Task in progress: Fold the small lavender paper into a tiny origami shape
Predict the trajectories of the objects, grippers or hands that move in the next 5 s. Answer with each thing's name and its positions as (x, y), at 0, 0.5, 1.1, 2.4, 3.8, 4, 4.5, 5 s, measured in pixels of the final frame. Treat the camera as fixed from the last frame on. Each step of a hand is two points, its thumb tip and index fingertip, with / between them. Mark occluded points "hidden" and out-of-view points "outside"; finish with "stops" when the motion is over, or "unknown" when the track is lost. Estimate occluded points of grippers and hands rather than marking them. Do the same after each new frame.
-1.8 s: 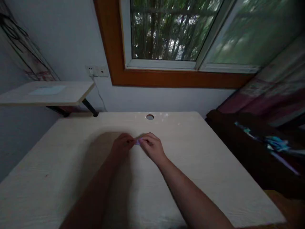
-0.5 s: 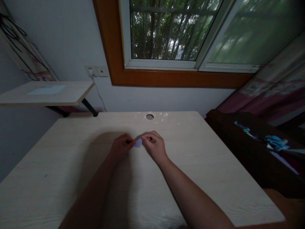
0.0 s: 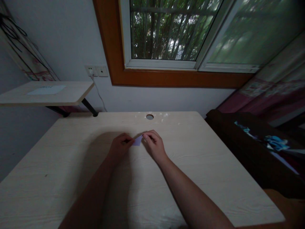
small lavender paper: (138, 141) (139, 141) (143, 136) (137, 144) (136, 137) (135, 137) (133, 134) (135, 134)
left hand: (134, 141)/(132, 143) (134, 141)/(133, 143) (130, 138)/(129, 139) (135, 142)/(134, 144) (128, 136)/(128, 137) (126, 135)/(127, 137) stops
right hand: (145, 136)/(142, 137) (145, 136)/(144, 138) (152, 132)/(150, 133) (139, 142)/(138, 142) (146, 135)/(143, 136) (147, 134)/(144, 136) (147, 134)/(145, 134) (141, 138)/(140, 136)

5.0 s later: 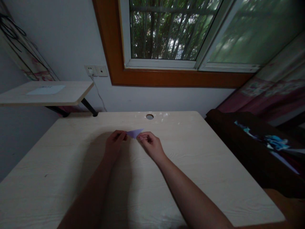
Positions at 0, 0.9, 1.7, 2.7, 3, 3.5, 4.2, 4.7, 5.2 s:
small lavender paper: (134, 134) (135, 133) (135, 133) (137, 134) (138, 135) (140, 138) (137, 140) (138, 137) (136, 135)
left hand: (125, 133)/(126, 135) (125, 134)/(126, 136) (127, 135)/(127, 137) (126, 134)/(126, 136) (128, 136)/(129, 138) (130, 136)/(133, 138) (133, 139)/(132, 133) (132, 138)/(131, 134) (131, 137)/(130, 133)
right hand: (141, 138)/(140, 136) (141, 138)/(142, 134) (140, 140)/(144, 131) (143, 139)/(146, 129) (142, 139)/(145, 129) (143, 138)/(145, 129) (142, 139)/(143, 132) (146, 136)/(148, 130) (140, 140)/(140, 134)

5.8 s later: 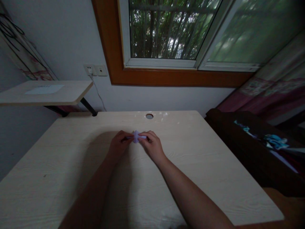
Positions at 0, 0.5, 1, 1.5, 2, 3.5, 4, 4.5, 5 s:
left hand: (133, 139)/(133, 137) (133, 139)/(134, 138) (134, 140)/(135, 141) (129, 136)/(129, 137) (129, 136)/(129, 137) (127, 133)/(129, 134) (128, 136)/(128, 134) (127, 134)/(125, 128) (132, 139)/(129, 130)

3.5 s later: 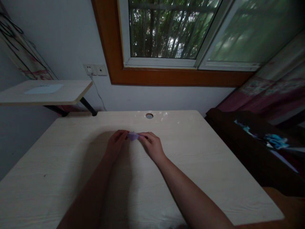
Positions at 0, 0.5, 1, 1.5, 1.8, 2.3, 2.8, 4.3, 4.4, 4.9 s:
left hand: (127, 133)/(129, 133) (128, 136)/(128, 134) (127, 134)/(125, 128) (132, 138)/(129, 129) (131, 137)/(126, 126) (133, 138)/(127, 126) (130, 136)/(124, 125) (126, 137)/(132, 136) (125, 137)/(131, 136) (132, 141)/(133, 137)
right hand: (141, 137)/(138, 135) (143, 136)/(139, 134) (139, 140)/(138, 136) (141, 139)/(136, 137) (140, 140)/(136, 137) (141, 138)/(142, 129) (140, 140)/(141, 130) (144, 138)/(140, 136) (143, 139)/(138, 136) (140, 140)/(137, 138)

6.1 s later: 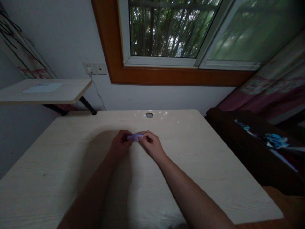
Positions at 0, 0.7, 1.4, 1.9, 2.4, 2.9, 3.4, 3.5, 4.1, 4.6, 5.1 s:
right hand: (139, 138)/(140, 139) (141, 139)/(143, 131) (141, 138)/(143, 131) (140, 138)/(142, 131) (140, 138)/(142, 131) (140, 138)/(141, 133) (140, 139)/(139, 137) stops

